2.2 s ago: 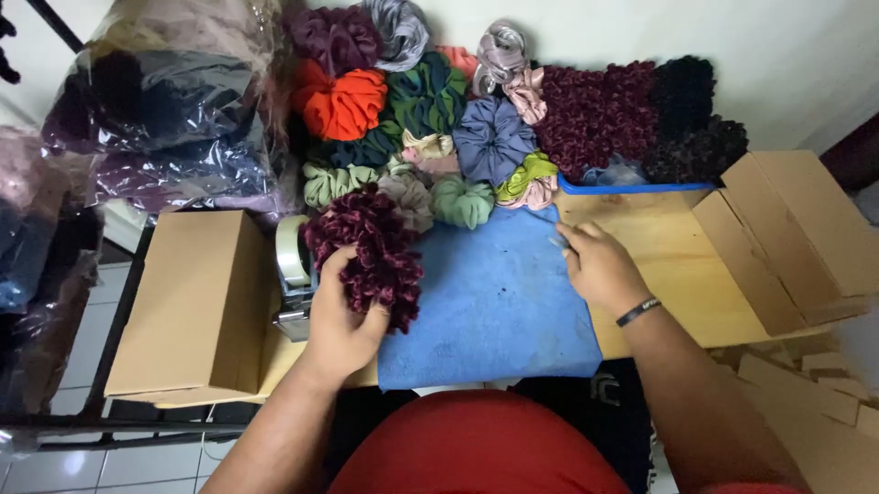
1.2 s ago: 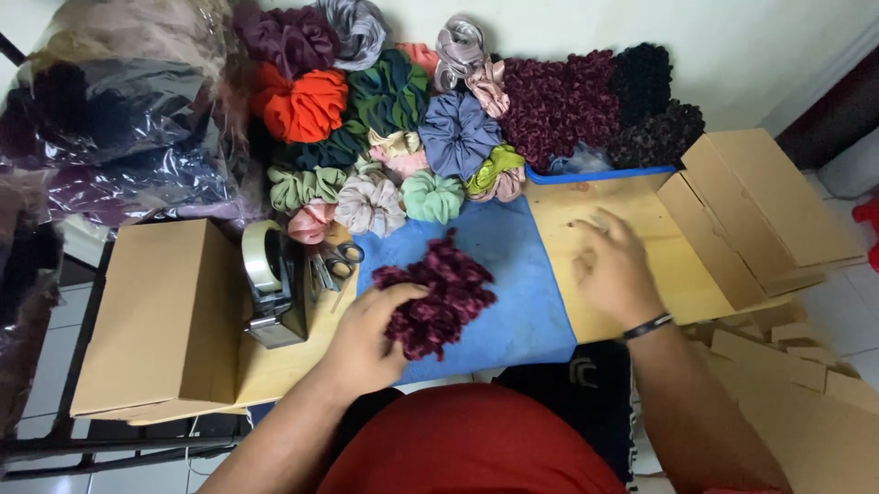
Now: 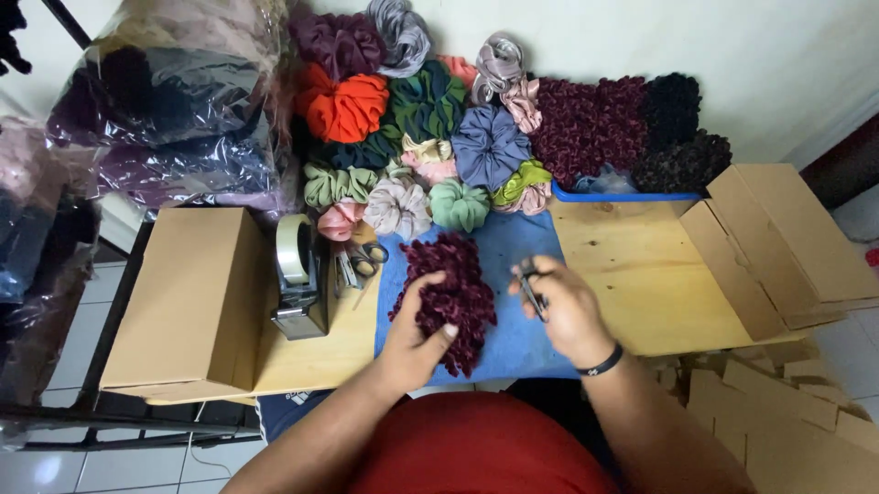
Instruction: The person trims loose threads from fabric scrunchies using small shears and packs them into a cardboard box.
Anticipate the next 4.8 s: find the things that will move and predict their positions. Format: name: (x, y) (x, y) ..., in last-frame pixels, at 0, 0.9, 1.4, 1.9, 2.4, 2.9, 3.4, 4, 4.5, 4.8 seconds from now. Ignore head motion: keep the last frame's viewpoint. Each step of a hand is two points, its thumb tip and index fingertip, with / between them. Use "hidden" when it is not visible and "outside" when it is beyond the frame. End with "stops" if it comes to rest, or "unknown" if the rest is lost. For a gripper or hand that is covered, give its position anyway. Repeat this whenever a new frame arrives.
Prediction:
burgundy ruffled velvet scrunchie: (450, 298) (443, 230) (455, 243) (459, 249) (456, 252) (461, 268) (461, 261) (451, 242) (453, 252) (462, 264)
small thread shears: (530, 290) (484, 210) (490, 206) (495, 202) hidden hidden hidden hidden hidden hidden
left hand: (446, 325)/(438, 278) (434, 257)/(428, 194) (450, 253)/(452, 266) (450, 256)/(452, 261) (440, 272)/(442, 243) (459, 267)/(455, 211) (442, 262)/(434, 204) (445, 253)/(422, 186) (432, 241)/(435, 201) (455, 266)/(451, 267)
right hand: (531, 281)/(514, 272) (470, 208)/(458, 197) (500, 198)/(479, 193) (497, 203)/(479, 207) (502, 198)/(482, 194) (472, 227)/(458, 231) (480, 224)/(466, 232) (476, 226)/(461, 233) (468, 236)/(456, 237) (491, 215)/(470, 214)

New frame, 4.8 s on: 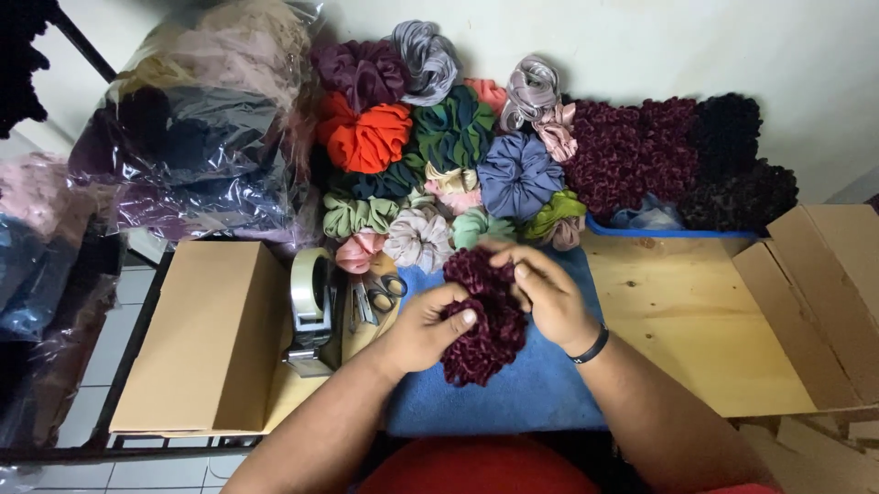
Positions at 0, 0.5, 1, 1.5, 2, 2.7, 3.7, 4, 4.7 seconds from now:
burgundy ruffled velvet scrunchie: (483, 316) (484, 317) (483, 317) (476, 313) (479, 310) (477, 296) (481, 308) (486, 302) (492, 302)
left hand: (476, 315)/(472, 316) (471, 311)/(471, 318) (479, 316)/(480, 286) (466, 300)/(467, 271) (468, 302)/(472, 258) (453, 297)/(455, 277) (476, 304)/(453, 242) (460, 294)/(468, 310) (487, 332)/(485, 310)
right hand: (517, 266)/(495, 263) (529, 259)/(506, 256) (520, 272)/(499, 272) (502, 288)/(481, 293) (490, 302)/(474, 298) (501, 289)/(486, 299) (506, 285)/(487, 289) (528, 256)/(508, 253) (521, 265)/(506, 252)

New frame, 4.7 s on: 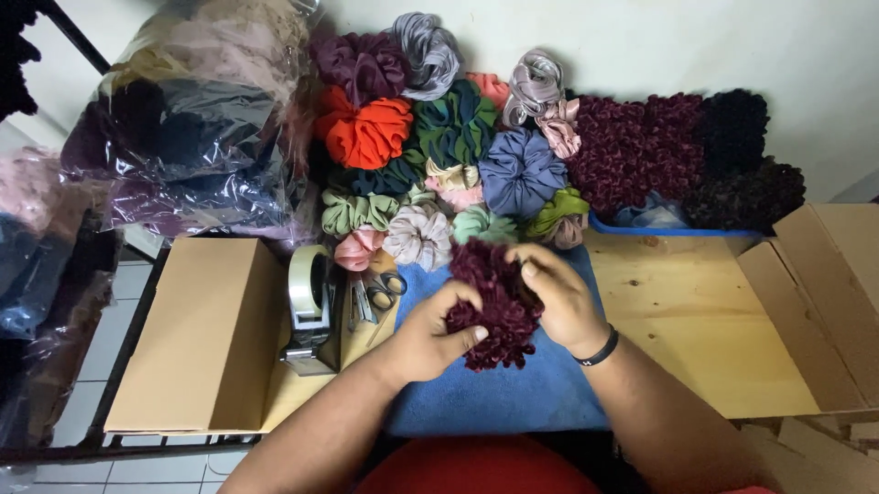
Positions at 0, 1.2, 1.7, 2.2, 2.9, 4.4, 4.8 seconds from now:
burgundy ruffled velvet scrunchie: (492, 302) (477, 294) (483, 302) (477, 302) (475, 314) (490, 310) (482, 316)
left hand: (487, 332)/(484, 310) (474, 323)/(467, 273) (475, 315)/(478, 284) (471, 316)/(468, 254) (471, 312)/(467, 266) (471, 336)/(473, 309) (473, 320)/(470, 252)
right hand: (522, 265)/(506, 252) (509, 288)/(484, 281) (541, 261)/(516, 251) (501, 303)/(487, 308) (515, 290)/(498, 285) (533, 264)/(509, 255) (509, 304)/(492, 310)

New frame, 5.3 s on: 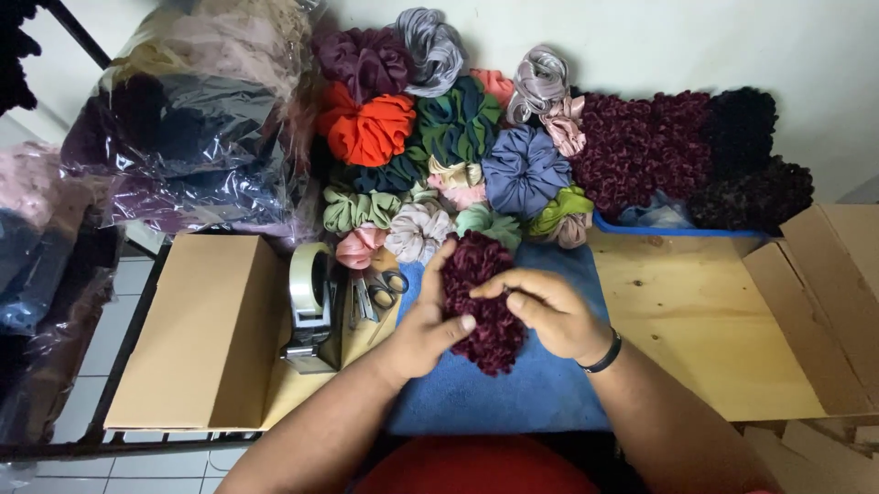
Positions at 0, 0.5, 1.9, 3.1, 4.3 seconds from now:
left hand: (479, 321)/(461, 245) (486, 328)/(470, 263) (441, 284)/(444, 239) (458, 301)/(458, 243) (452, 294)/(463, 272)
right hand: (509, 292)/(488, 287) (503, 292)/(479, 283) (490, 318)/(472, 326) (495, 313)/(471, 305) (506, 296)/(485, 286)

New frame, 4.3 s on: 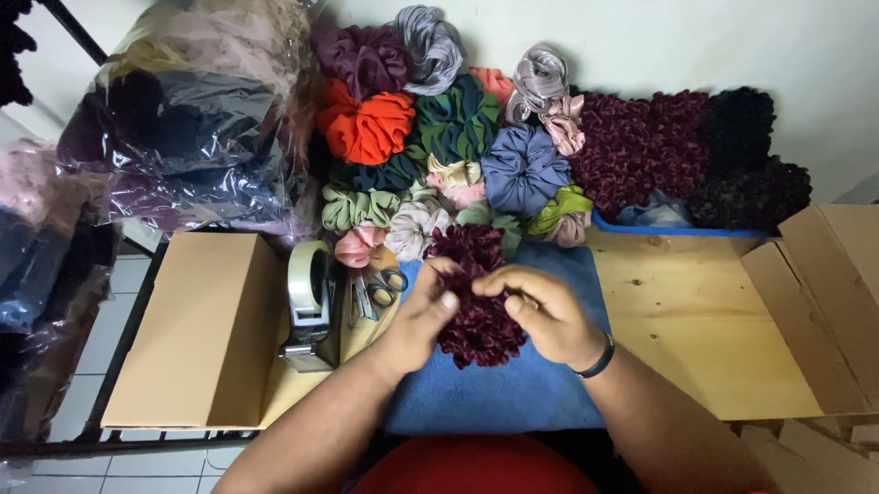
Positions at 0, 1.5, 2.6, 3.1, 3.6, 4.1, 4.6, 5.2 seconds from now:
burgundy ruffled velvet scrunchie: (475, 296) (478, 308) (472, 359) (470, 380) (473, 380) (474, 379) (476, 384) (470, 363)
left hand: (451, 293)/(461, 271) (450, 298)/(458, 246) (472, 391)/(452, 309) (474, 396)/(475, 346) (469, 388)/(475, 360) (447, 371)/(456, 316) (434, 367)/(460, 320) (452, 378)/(434, 297)
right hand: (505, 295)/(484, 285) (496, 318)/(480, 332) (497, 375)/(478, 354) (513, 395)/(493, 370) (517, 428)/(491, 405) (499, 447)/(480, 427) (493, 441)/(475, 430) (482, 446)/(467, 432)

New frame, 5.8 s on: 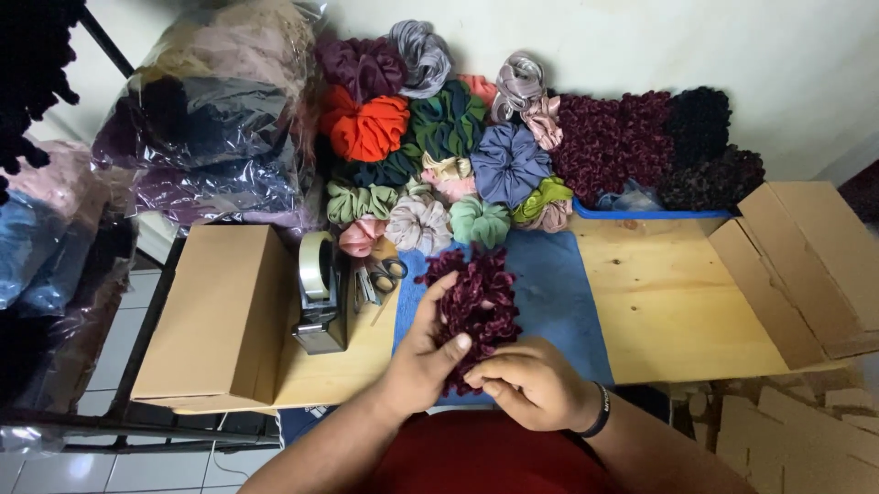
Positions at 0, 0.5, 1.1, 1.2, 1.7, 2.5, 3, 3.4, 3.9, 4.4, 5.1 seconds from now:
burgundy ruffled velvet scrunchie: (472, 313) (472, 313) (473, 326) (472, 330) (477, 316) (475, 327) (475, 317) (474, 314) (470, 299) (462, 338) (458, 297)
left hand: (468, 338)/(460, 277) (448, 327)/(438, 261) (473, 355)/(465, 300) (446, 322)/(445, 270) (450, 333)/(460, 300) (462, 317)/(471, 297) (435, 301)/(465, 277) (437, 312)/(457, 295) (471, 347)/(469, 323) (458, 326)/(459, 314) (452, 309)/(425, 247)
right hand: (484, 383)/(468, 379) (477, 382)/(469, 379) (498, 352)/(483, 335) (492, 366)/(477, 365) (490, 360)/(478, 349) (491, 382)/(473, 365) (476, 397)/(463, 391) (483, 366)/(475, 362) (496, 349)/(484, 329) (489, 355)/(475, 336) (475, 378)/(464, 368)

